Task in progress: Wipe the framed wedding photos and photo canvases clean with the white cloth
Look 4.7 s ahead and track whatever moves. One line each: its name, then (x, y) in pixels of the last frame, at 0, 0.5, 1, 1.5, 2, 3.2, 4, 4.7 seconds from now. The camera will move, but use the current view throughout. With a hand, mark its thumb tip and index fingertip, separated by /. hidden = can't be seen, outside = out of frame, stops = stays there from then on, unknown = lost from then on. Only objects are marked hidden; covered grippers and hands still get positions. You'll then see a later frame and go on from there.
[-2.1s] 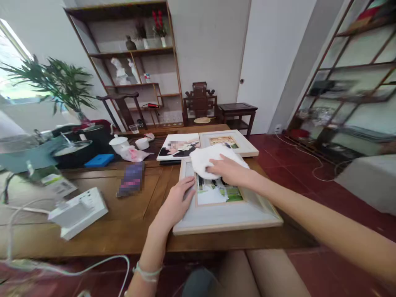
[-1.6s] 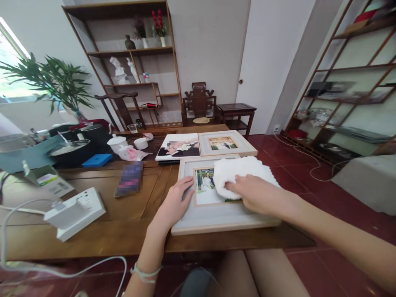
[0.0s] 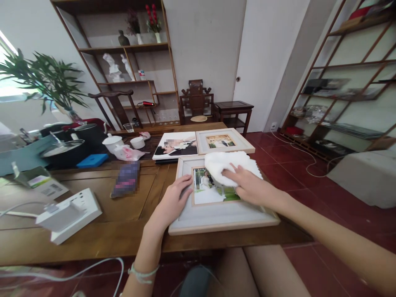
white cloth: (231, 168) (232, 184) (233, 181) (231, 175) (228, 200) (224, 204) (203, 153) (235, 152)
right hand: (241, 185)/(217, 173) (248, 204)/(215, 200) (245, 203)/(217, 196) (239, 193)/(212, 192) (248, 227)/(210, 218) (220, 231)/(203, 222) (212, 169)/(193, 164) (247, 160)/(232, 159)

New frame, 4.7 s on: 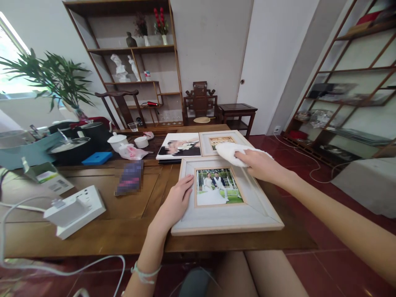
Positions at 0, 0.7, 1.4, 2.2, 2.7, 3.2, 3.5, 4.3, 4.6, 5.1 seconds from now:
white cloth: (240, 154) (240, 184) (232, 160) (238, 198) (236, 170) (227, 200) (227, 161) (229, 198) (226, 156) (227, 220)
right hand: (252, 163)/(236, 161) (245, 202)/(224, 199) (232, 176)/(216, 166) (246, 226)/(216, 212) (233, 186)/(216, 180) (242, 228)/(213, 220) (228, 179)/(212, 168) (235, 225)/(206, 213) (228, 172)/(209, 165) (234, 247)/(203, 245)

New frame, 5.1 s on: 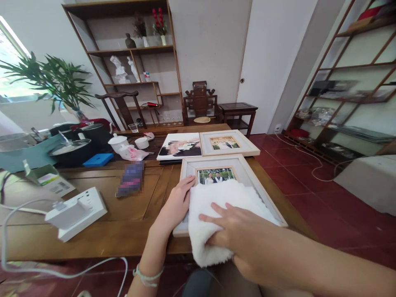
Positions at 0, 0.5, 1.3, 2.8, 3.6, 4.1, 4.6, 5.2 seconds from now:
white cloth: (229, 220) (229, 168) (255, 185) (210, 142) (248, 173) (239, 180) (238, 174) (234, 163)
right hand: (237, 249)/(206, 247) (223, 188)/(205, 176) (274, 205)/(247, 198) (221, 161)/(200, 159) (258, 189)/(235, 188) (246, 202)/(220, 188) (249, 192)/(220, 184) (245, 179)/(223, 169)

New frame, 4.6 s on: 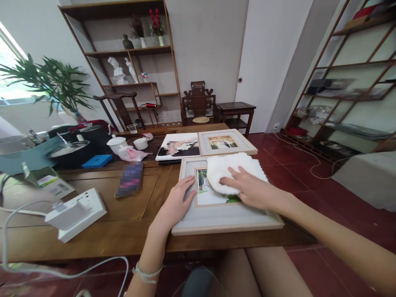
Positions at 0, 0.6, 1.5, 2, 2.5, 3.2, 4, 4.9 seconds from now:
white cloth: (235, 173) (232, 163) (232, 182) (233, 179) (233, 178) (250, 215) (233, 174) (228, 159)
right hand: (246, 190)/(218, 183) (242, 178)/(221, 169) (251, 203)/(220, 191) (248, 199)/(218, 193) (249, 198)/(220, 189) (276, 241)/(231, 238) (242, 193)/(216, 188) (231, 176)/(210, 167)

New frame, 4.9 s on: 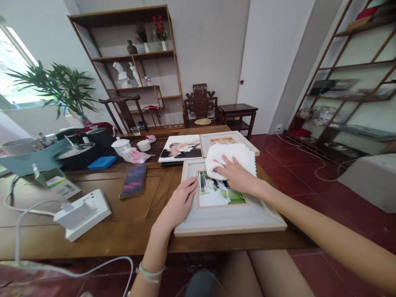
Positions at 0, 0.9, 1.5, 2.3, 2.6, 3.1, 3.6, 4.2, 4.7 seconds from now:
white cloth: (230, 161) (226, 164) (237, 197) (205, 153) (211, 163) (249, 133) (234, 164) (237, 178) (237, 173)
right hand: (233, 178)/(212, 169) (227, 181)/(206, 171) (243, 223)/(216, 218) (215, 163)/(198, 165) (218, 174)/(201, 176) (263, 150)/(250, 144) (243, 180)/(223, 176) (248, 197)/(221, 186) (243, 190)/(217, 185)

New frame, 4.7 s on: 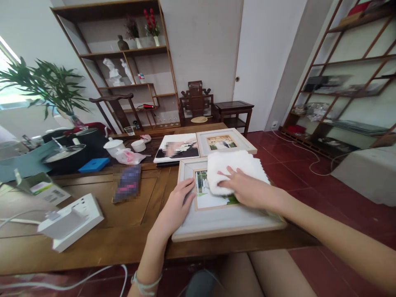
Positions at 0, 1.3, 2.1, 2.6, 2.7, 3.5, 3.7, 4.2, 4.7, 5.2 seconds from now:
white cloth: (235, 172) (242, 211) (232, 193) (227, 173) (226, 162) (228, 198) (230, 165) (225, 187) (238, 167) (208, 173)
left hand: (195, 192)/(198, 182) (195, 192)/(199, 182) (194, 192)/(198, 182) (195, 193)/(199, 182) (195, 193)/(199, 183) (194, 193)/(200, 182) (195, 192)/(200, 183) (193, 192)/(199, 183) (193, 191)/(199, 183) (187, 186)/(190, 171)
right hand: (241, 189)/(214, 185) (256, 245)/(222, 237) (239, 218)/(214, 213) (232, 194)/(212, 184) (228, 179)/(211, 169) (246, 222)/(214, 217) (236, 182)/(215, 176) (228, 208)/(202, 207) (239, 184)/(218, 175) (210, 193)/(188, 191)

